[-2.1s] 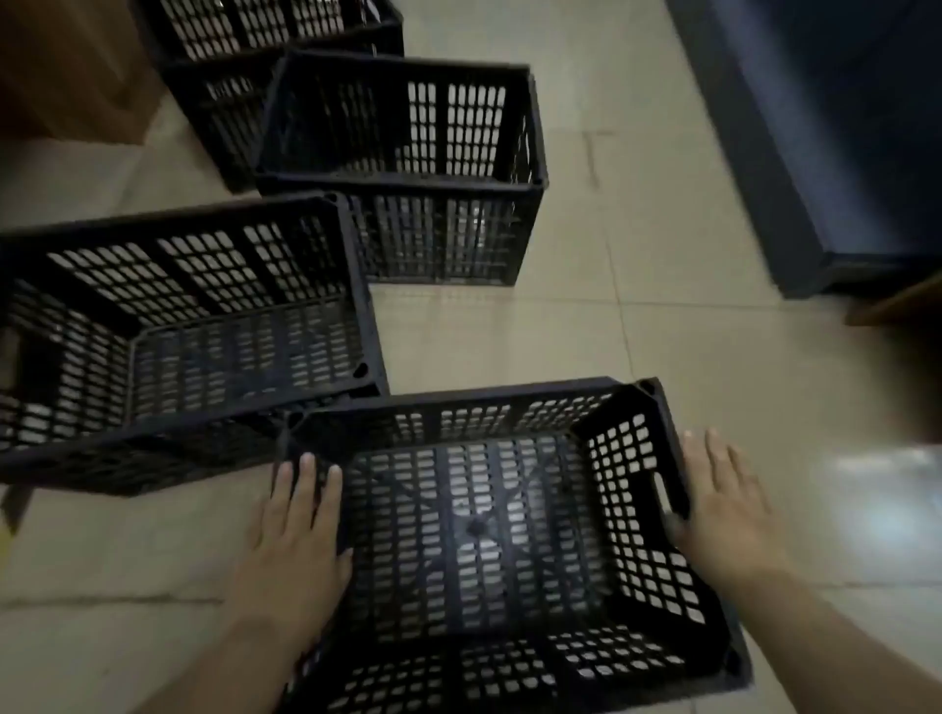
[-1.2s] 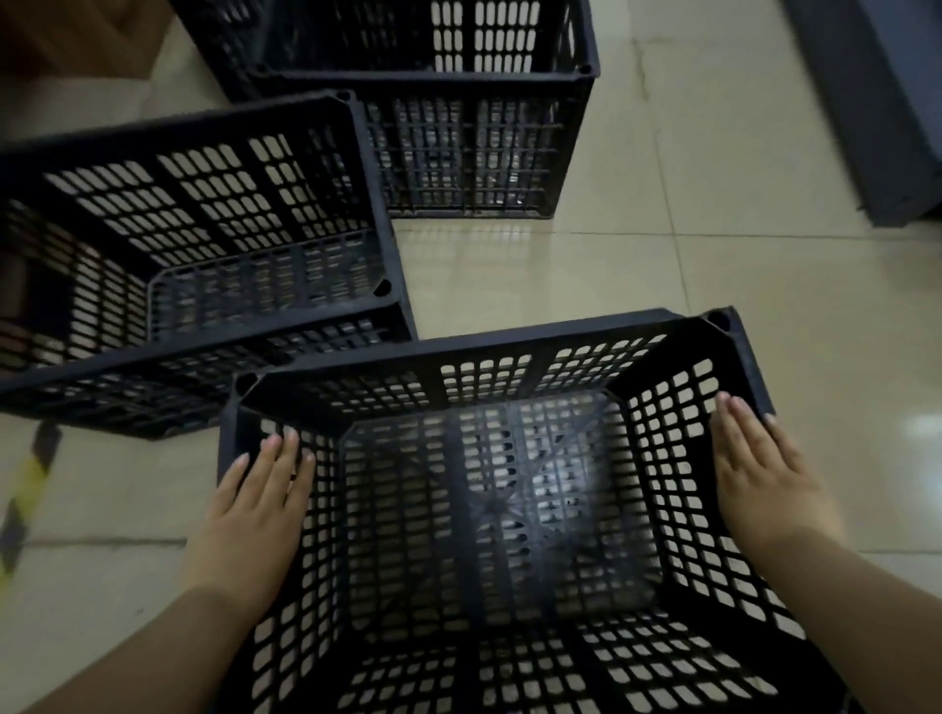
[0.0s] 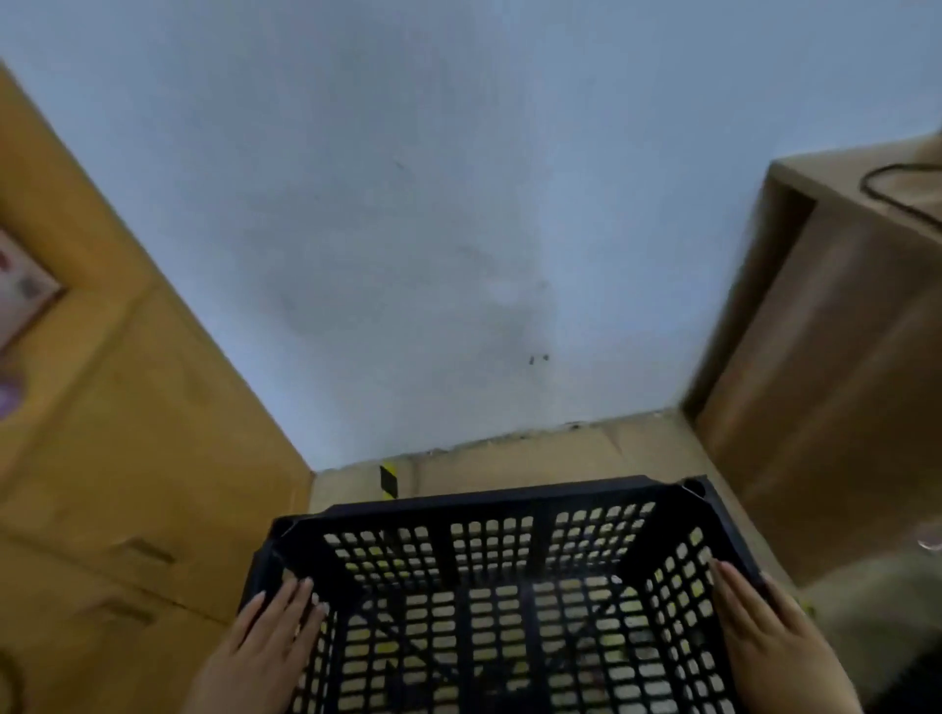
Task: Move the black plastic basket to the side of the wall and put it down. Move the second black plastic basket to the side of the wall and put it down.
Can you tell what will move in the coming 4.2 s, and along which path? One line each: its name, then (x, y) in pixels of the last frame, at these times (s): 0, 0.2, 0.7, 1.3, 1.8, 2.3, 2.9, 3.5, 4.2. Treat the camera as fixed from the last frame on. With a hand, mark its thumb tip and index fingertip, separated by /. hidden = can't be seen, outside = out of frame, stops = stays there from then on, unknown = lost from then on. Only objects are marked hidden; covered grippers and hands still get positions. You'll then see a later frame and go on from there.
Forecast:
black plastic basket: (500, 618) (429, 567) (418, 487) (410, 512) (366, 498) stops
left hand: (310, 632)/(332, 573) (256, 542)/(282, 505) (293, 456)/(304, 435) (307, 478)/(314, 436) (336, 445)/(348, 420) (622, 418)/(651, 390) outside outside outside
right hand: (706, 626)/(690, 553) (573, 532)/(562, 493) (510, 432)/(502, 405) (488, 452)/(490, 440) (490, 433)/(498, 421) (851, 521)/(898, 459) unknown

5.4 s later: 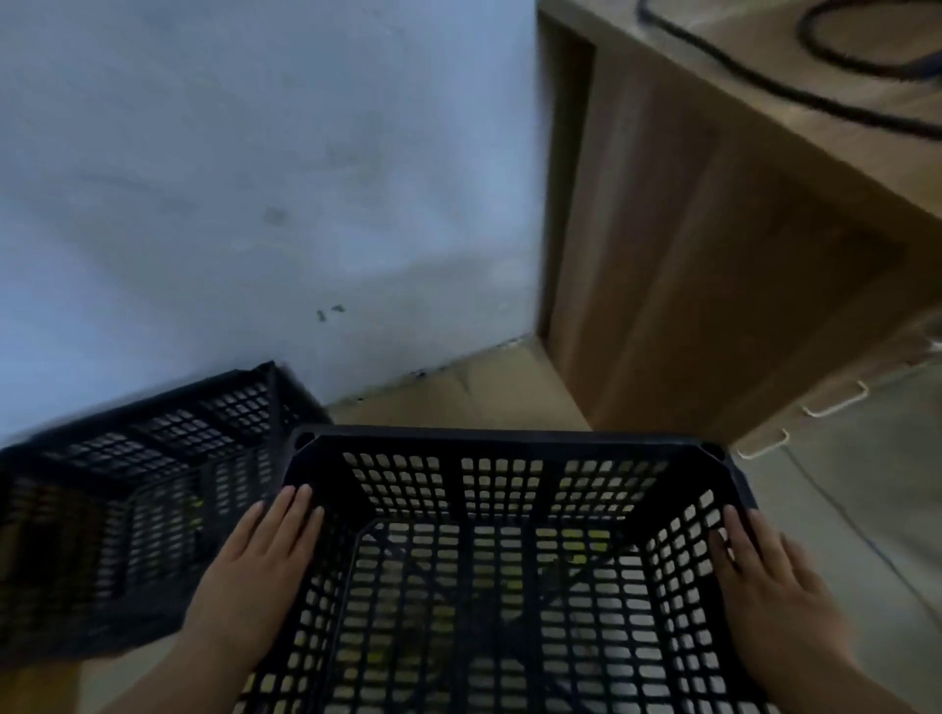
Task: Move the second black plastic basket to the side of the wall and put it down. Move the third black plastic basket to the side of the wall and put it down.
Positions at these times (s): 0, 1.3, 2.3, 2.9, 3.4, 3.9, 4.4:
black plastic basket: (508, 589) (441, 393) (457, 426) stops
left hand: (296, 559)/(326, 501) (311, 432)/(314, 382) (407, 345)/(425, 276) outside unknown
right hand: (703, 573)/(686, 509) (540, 332)/(524, 309) (595, 319)/(619, 250) unknown

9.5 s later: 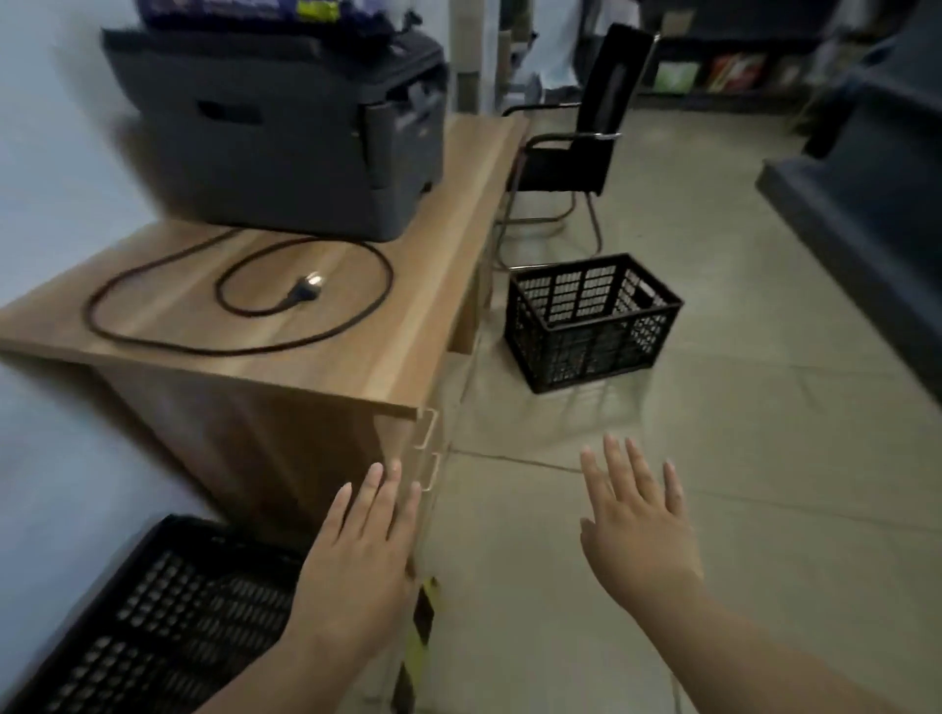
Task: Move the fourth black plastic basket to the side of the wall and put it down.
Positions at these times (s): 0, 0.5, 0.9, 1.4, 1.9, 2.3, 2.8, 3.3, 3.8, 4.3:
black plastic basket: (589, 321) (589, 321) (589, 321) (589, 321) (582, 319) (581, 331) (584, 308) (567, 397) (570, 681) outside
left hand: (400, 566)/(401, 503) (616, 400)/(597, 375) (592, 308)/(572, 304) (566, 269)/(554, 249) (530, 298)/(526, 278) (517, 315)/(516, 292) (536, 303)/(530, 274) (571, 458)/(534, 449) outside outside
right hand: (587, 542)/(586, 461) (749, 386)/(776, 337) (704, 279)/(714, 248) (675, 230)/(673, 205) (637, 276)/(630, 259) (644, 290)/(632, 273) (640, 246)/(624, 235) (611, 287)/(592, 270) (589, 456)/(542, 455) (473, 530)/(435, 523)

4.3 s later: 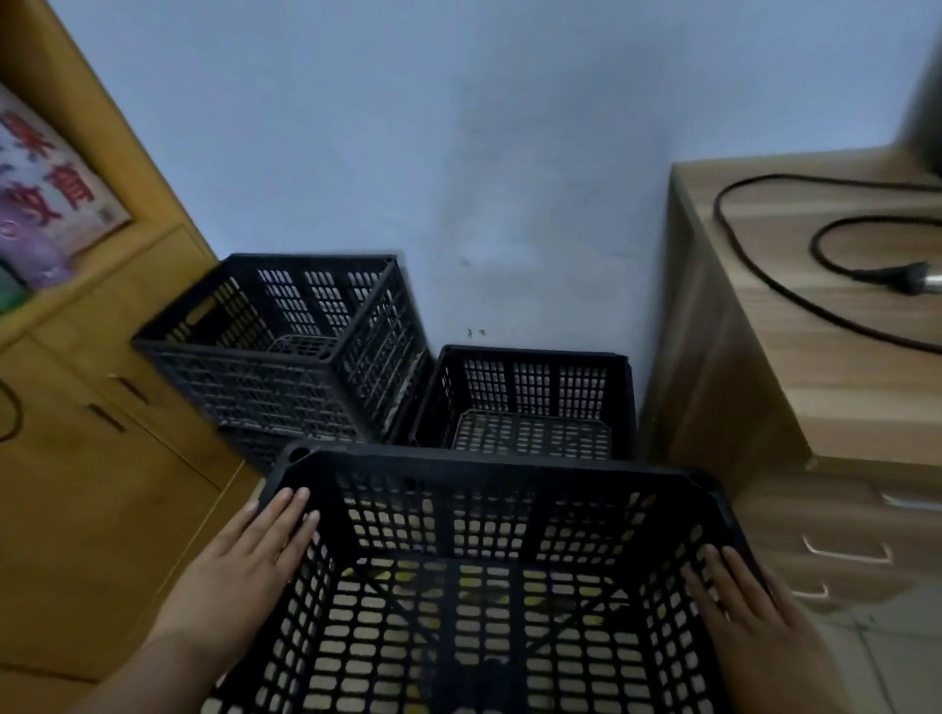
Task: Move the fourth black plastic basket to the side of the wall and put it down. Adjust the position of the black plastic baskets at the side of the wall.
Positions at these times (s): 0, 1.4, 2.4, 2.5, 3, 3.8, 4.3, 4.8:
black plastic basket: (287, 346) (287, 346) (287, 346) (287, 346) (287, 346) (324, 353) (318, 351) (312, 352)
black plastic basket: (486, 596) (525, 343) stops
left hand: (283, 562)/(328, 504) (418, 277)/(429, 262) (356, 300)/(354, 281) (331, 303)/(330, 285) (226, 346)/(231, 305) (197, 326)/(197, 291) (182, 325)/(189, 292) (177, 332)/(184, 296)
right hand: (707, 605)/(690, 544) (630, 296)/(625, 268) (531, 336)/(535, 283) (501, 339)/(505, 285) (345, 316)/(349, 277) (344, 333)/(351, 298) (351, 336)/(354, 301) (352, 338)/(350, 304)

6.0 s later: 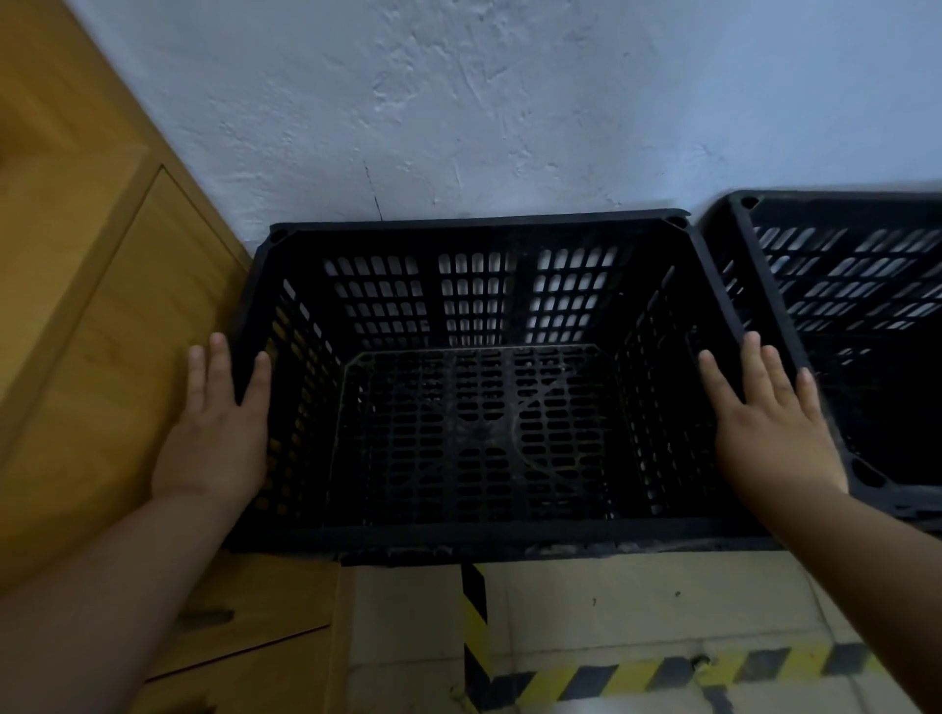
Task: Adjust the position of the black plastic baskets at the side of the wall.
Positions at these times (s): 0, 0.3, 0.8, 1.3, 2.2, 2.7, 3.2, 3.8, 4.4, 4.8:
black plastic basket: (854, 339) (854, 339) (854, 339) (854, 339) (854, 339) (854, 339) (854, 339) (854, 339) (854, 339) (899, 396)
left hand: (246, 432)/(249, 340) (250, 435)/(255, 342) (255, 434)/(267, 341) (306, 433)/(267, 347) (307, 426)/(265, 359) (310, 424)/(265, 358) (309, 424)/(263, 358) (308, 419)/(258, 355) (661, 305)/(618, 249) (825, 306)/(807, 241)
right hand: (735, 419)/(718, 334) (750, 419)/(708, 328) (750, 415)/(724, 327) (733, 405)/(734, 329) (730, 429)/(740, 363) (709, 425)/(737, 361) (708, 420)/(736, 368) (704, 399)/(742, 336) outside outside

